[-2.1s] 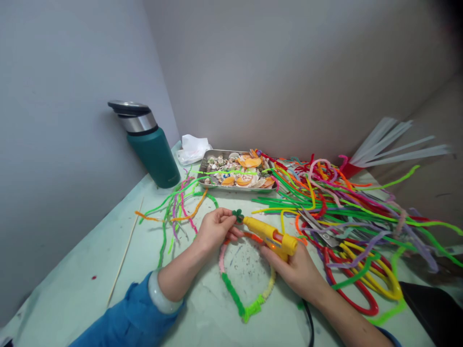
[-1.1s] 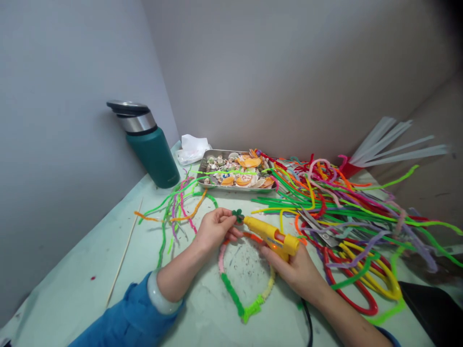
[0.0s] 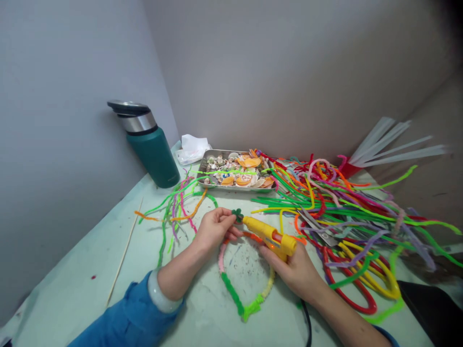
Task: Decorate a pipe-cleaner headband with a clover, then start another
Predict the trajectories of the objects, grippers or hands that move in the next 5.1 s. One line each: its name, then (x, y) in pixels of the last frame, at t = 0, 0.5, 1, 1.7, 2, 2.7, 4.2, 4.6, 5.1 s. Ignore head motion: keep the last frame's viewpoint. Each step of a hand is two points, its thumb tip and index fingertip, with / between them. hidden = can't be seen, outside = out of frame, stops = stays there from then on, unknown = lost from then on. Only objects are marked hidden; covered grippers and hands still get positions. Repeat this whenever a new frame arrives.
yellow hot glue gun: (271, 236) (273, 235) (274, 236) (280, 236) (285, 234) (282, 234) (273, 238) stops
right hand: (262, 249)/(254, 238) (263, 248)/(256, 235) (263, 249)/(255, 237) (267, 246)/(265, 243) (270, 242)/(268, 241) (269, 243)/(266, 241) (262, 250)/(260, 248) stops

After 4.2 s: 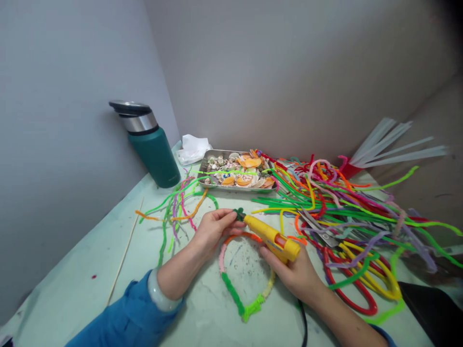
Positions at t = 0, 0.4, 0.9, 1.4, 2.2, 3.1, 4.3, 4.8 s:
yellow hot glue gun: (273, 238) (273, 239) (274, 239) (275, 239) (276, 239) hidden hidden (282, 259)

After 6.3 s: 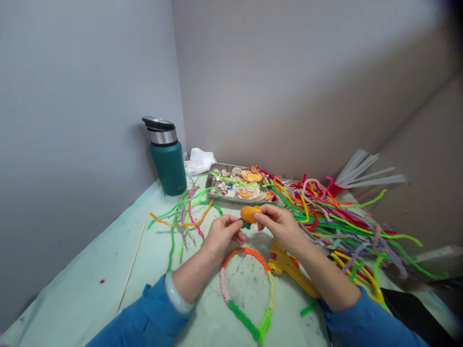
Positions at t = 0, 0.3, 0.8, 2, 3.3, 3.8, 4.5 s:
small dark green clover: (246, 225) (246, 221) (244, 218) (252, 226) stops
multicolored pipe-cleaner headband: (247, 291) (247, 291) (248, 291) (261, 272) (262, 270) (261, 272) (260, 266)
flat orange decorative cutout: (250, 214) (252, 197) (248, 192) stops
left hand: (246, 222)/(242, 225) (246, 221)/(241, 224) (244, 218)/(240, 221) (250, 229)/(247, 228) (254, 231)/(256, 229) (253, 234)/(255, 234) (254, 235)/(255, 229)
right hand: (256, 214)/(255, 220) (258, 198)/(258, 204) (256, 250)/(263, 253) (269, 238)/(270, 244) (269, 237)/(270, 243) (268, 237)/(270, 244) (266, 238)/(260, 229)

